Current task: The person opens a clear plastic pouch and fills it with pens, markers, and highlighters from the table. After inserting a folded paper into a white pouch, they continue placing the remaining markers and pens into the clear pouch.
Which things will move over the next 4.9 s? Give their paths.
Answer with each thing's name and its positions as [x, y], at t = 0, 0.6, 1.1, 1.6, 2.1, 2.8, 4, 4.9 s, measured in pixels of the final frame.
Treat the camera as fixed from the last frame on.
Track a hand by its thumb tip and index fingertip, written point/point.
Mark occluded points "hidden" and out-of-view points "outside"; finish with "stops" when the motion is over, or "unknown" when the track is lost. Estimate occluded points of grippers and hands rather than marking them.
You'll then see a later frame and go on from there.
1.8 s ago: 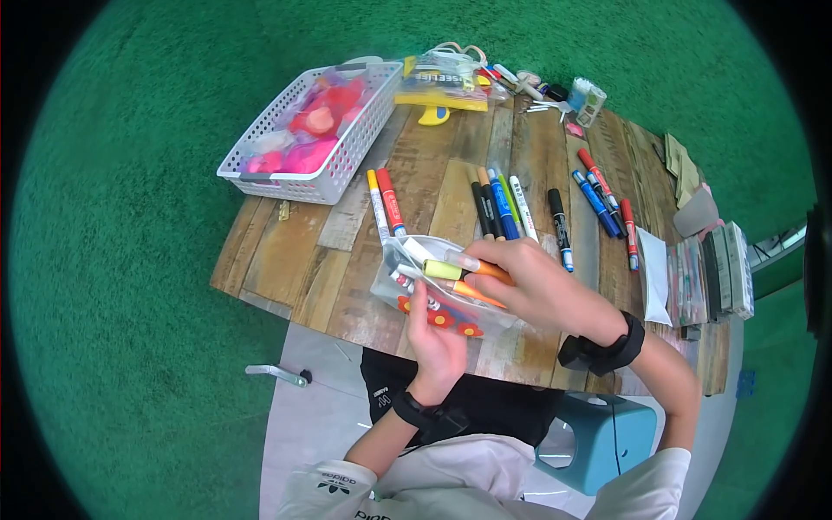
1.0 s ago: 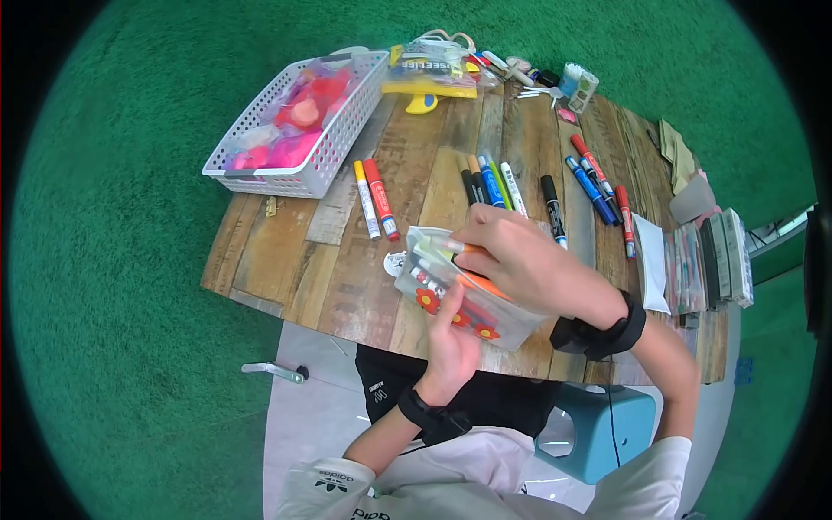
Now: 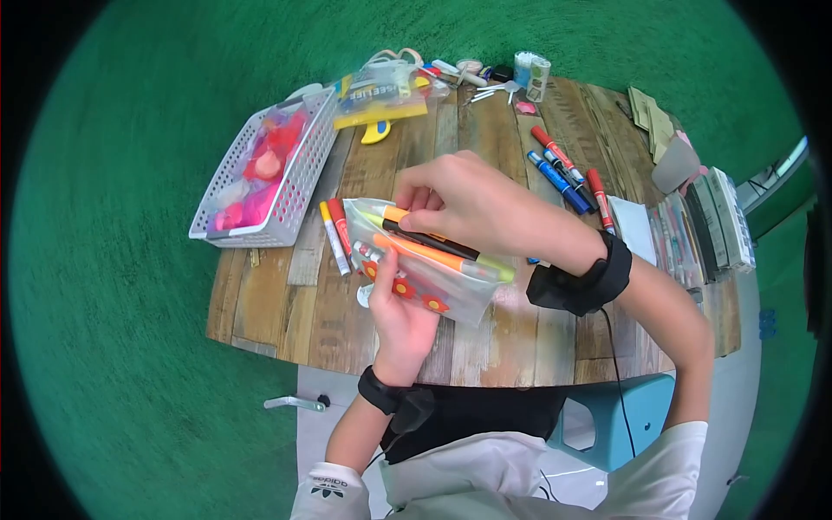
clear plastic pouch with flower print: [421, 264] [463, 204] [448, 206] [436, 199] [436, 199] [431, 198] [424, 194] [450, 193]
black marker with lime caps: [435, 243] [488, 194] [463, 191] [442, 190] [433, 199] [452, 154] [476, 146] [476, 146]
orange highlighters: [424, 247] [468, 181] [462, 175] [426, 184] [426, 193] [409, 173] [418, 178] [443, 193]
left hand: [384, 250]/[402, 224] [429, 168]/[453, 158] [413, 178]/[444, 164] [395, 176]/[432, 161] [398, 178]/[437, 167] [384, 178]/[418, 166] [365, 181]/[405, 163] [392, 170]/[430, 158]
right hand: [408, 222]/[415, 209] [468, 157]/[468, 149] [492, 209]/[470, 174] [492, 224]/[478, 182] [488, 240]/[466, 203] [484, 183]/[479, 164] [472, 175]/[476, 154] [468, 193]/[474, 185]

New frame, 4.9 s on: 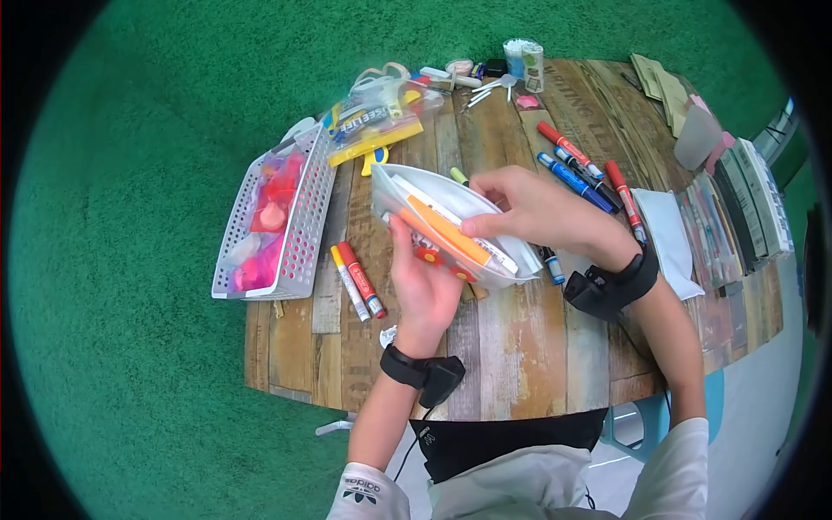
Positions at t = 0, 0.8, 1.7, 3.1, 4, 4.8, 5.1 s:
clear plastic pouch with flower print: [451, 230] [452, 235] [457, 214] [453, 219] [459, 208] [462, 215] [457, 224]
orange highlighters: [445, 231] [449, 247] [466, 216] [466, 225] [471, 203] [478, 220] [467, 235]
left hand: [383, 219]/[424, 192] [436, 225]/[439, 203] [414, 216]/[439, 190] [435, 221]/[449, 208] [468, 224]/[471, 203] [475, 233]/[474, 204] [461, 236]/[459, 205]
right hand: [470, 229]/[478, 214] [471, 243]/[472, 216] [464, 219]/[470, 186] [473, 230]/[459, 193] [473, 200]/[468, 174] [485, 207]/[477, 198] [487, 229]/[489, 212]

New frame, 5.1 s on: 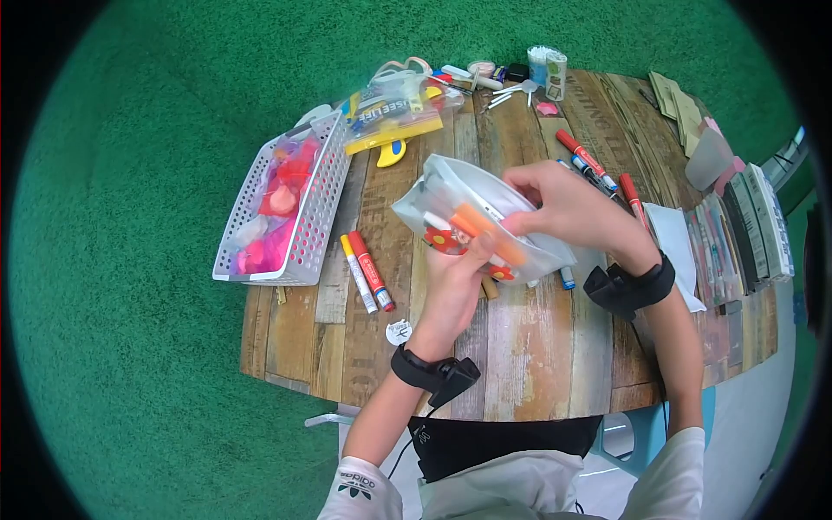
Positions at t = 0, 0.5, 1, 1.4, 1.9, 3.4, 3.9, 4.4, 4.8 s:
clear plastic pouch with flower print: [480, 221] [485, 222] [478, 232] [473, 228] [485, 228] [489, 240] [491, 252] [491, 248] [500, 220]
orange highlighters: [489, 233] [480, 233] [474, 236] [463, 238] [483, 238] [485, 254] [486, 266] [477, 259] [502, 236]
left hand: [486, 232]/[481, 202] [461, 217]/[464, 193] [473, 218]/[470, 196] [449, 216]/[460, 195] [415, 209]/[460, 186] [475, 214]/[472, 203] [470, 216]/[480, 205] [450, 207]/[465, 198] [435, 209]/[473, 189]
right hand: [510, 228]/[511, 212] [502, 214]/[505, 203] [520, 241]/[519, 227] [526, 221]/[535, 219] [501, 225]/[499, 210] [491, 220]/[500, 209] [489, 235]/[501, 219] [501, 227]/[505, 211] [507, 192]/[505, 180]

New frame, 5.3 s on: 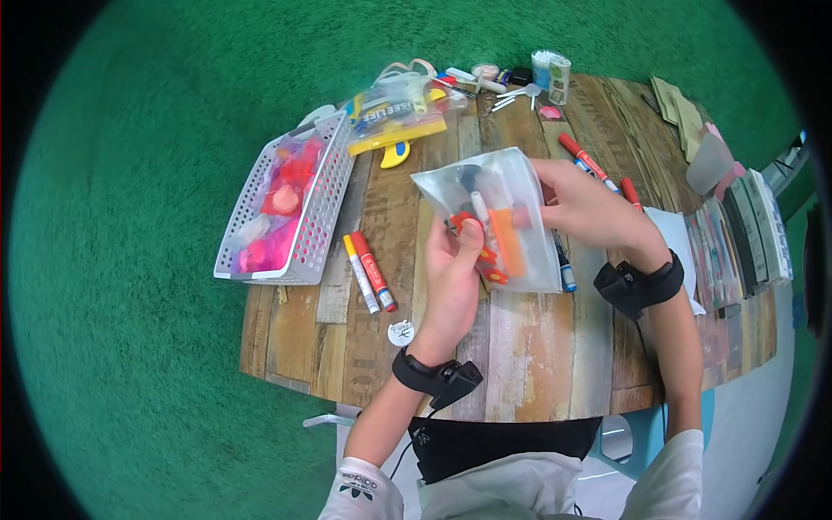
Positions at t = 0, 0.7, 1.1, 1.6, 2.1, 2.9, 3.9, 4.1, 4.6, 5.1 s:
clear plastic pouch with flower print: [498, 218] [502, 225] [493, 221] [474, 256] [472, 266] [484, 231] [471, 219] [479, 210] [476, 213] [479, 223]
orange highlighters: [507, 243] [518, 244] [505, 240] hidden hidden [481, 244] [493, 234] [503, 224] [494, 231] [491, 238]
left hand: [467, 218]/[474, 199] [486, 226]/[486, 206] [469, 215]/[479, 200] [485, 231]/[520, 223] [475, 227]/[539, 239] [421, 210]/[459, 188] [454, 221]/[461, 206] [479, 220]/[472, 200] [491, 222]/[495, 202] [476, 221]/[485, 201]
right hand: [510, 215]/[499, 191] [525, 218]/[513, 201] [507, 213]/[504, 199] [528, 178]/[519, 177] [512, 218]/[514, 196] [501, 224]/[500, 196] [506, 222]/[486, 191] [510, 212]/[493, 187] [502, 220]/[500, 200] [507, 222]/[510, 207]

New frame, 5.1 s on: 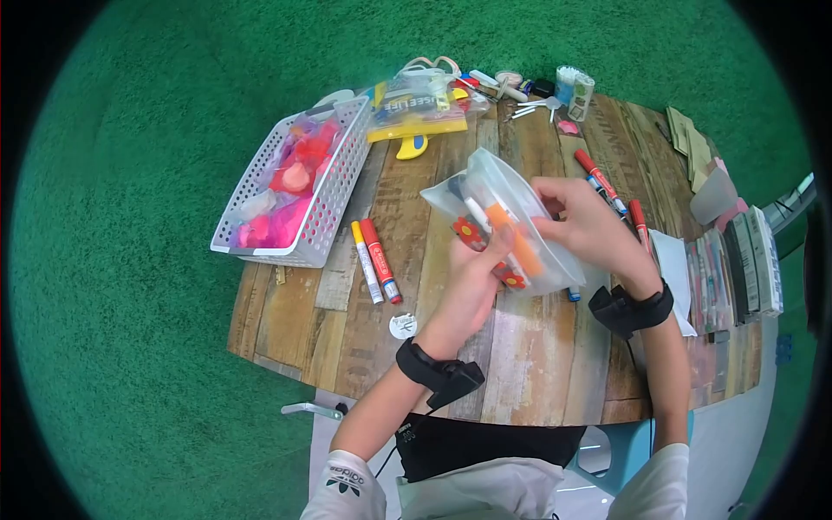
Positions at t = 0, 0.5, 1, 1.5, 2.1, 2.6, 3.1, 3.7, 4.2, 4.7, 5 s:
clear plastic pouch with flower print: [503, 224] [506, 242] [466, 348] [354, 351] [355, 346] [357, 350] [355, 350] [362, 345] [359, 338] [362, 341] [366, 337]
orange highlighters: [515, 239] [506, 252] [459, 348] [349, 355] [351, 349] [353, 352] [354, 352] [353, 350] [357, 342] [355, 345] [359, 338]
green highlighter: hidden hidden [493, 244] [493, 244] [499, 230] [371, 260] [363, 297] [352, 351] [324, 332] [341, 356] [339, 345]
white marker with yellow cap: [367, 261] [367, 261] [367, 261] [367, 261] [367, 261] [367, 261] [379, 287] [360, 356] [327, 332] [326, 325] [325, 320]
left hand: [505, 220]/[511, 203] [486, 226]/[500, 207] [402, 328]/[449, 298] [296, 359]/[326, 322] [305, 346]/[327, 315] [307, 348]/[327, 316] [308, 348]/[333, 316] [309, 351]/[334, 313] [315, 345]/[348, 308] [315, 345]/[347, 310] [319, 338]/[352, 304]
right hand: [529, 226]/[532, 212] [519, 246]/[531, 225] [479, 317]/[498, 315] [514, 175]/[521, 186] [500, 226]/[511, 219] [366, 252]/[391, 248] [359, 255]/[355, 245] [362, 360]/[382, 341] [341, 352]/[358, 326] [344, 344]/[354, 327] [358, 339]/[375, 328]

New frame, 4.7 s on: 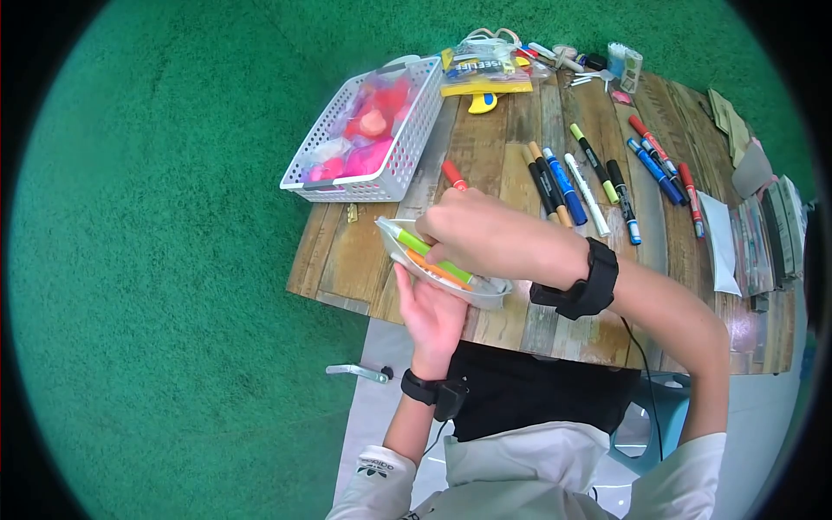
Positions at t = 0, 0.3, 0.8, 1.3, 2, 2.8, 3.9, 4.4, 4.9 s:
clear plastic pouch with flower print: [442, 265] [446, 262] [466, 268] [457, 258] [472, 254] [469, 266] [478, 270] [488, 276] [493, 277]
orange highlighters: [435, 269] [439, 264] hidden hidden [482, 264] [471, 263] hidden hidden hidden
green highlighter: [435, 259] [433, 249] [459, 264] [456, 257] [475, 247] [471, 270] [475, 279] stops
white marker with yellow cap: [415, 237] [415, 233] [433, 232] [446, 237] [474, 233] [469, 248] [480, 265] [492, 274] [495, 273]
left hand: [394, 267]/[429, 235] [399, 261]/[433, 231] [420, 262]/[452, 236] [431, 258]/[452, 232] [441, 261]/[462, 229] [437, 265]/[467, 235] [436, 268]/[474, 235] [438, 269]/[461, 238] [439, 270]/[465, 239]
right hand: [434, 254]/[444, 239] [447, 251]/[463, 243] [458, 275]/[468, 263] [475, 276]/[477, 259] [521, 274]/[515, 261] [518, 291]/[503, 274] [535, 308]/[541, 293] [688, 158]/[688, 156] [669, 162]/[671, 157]

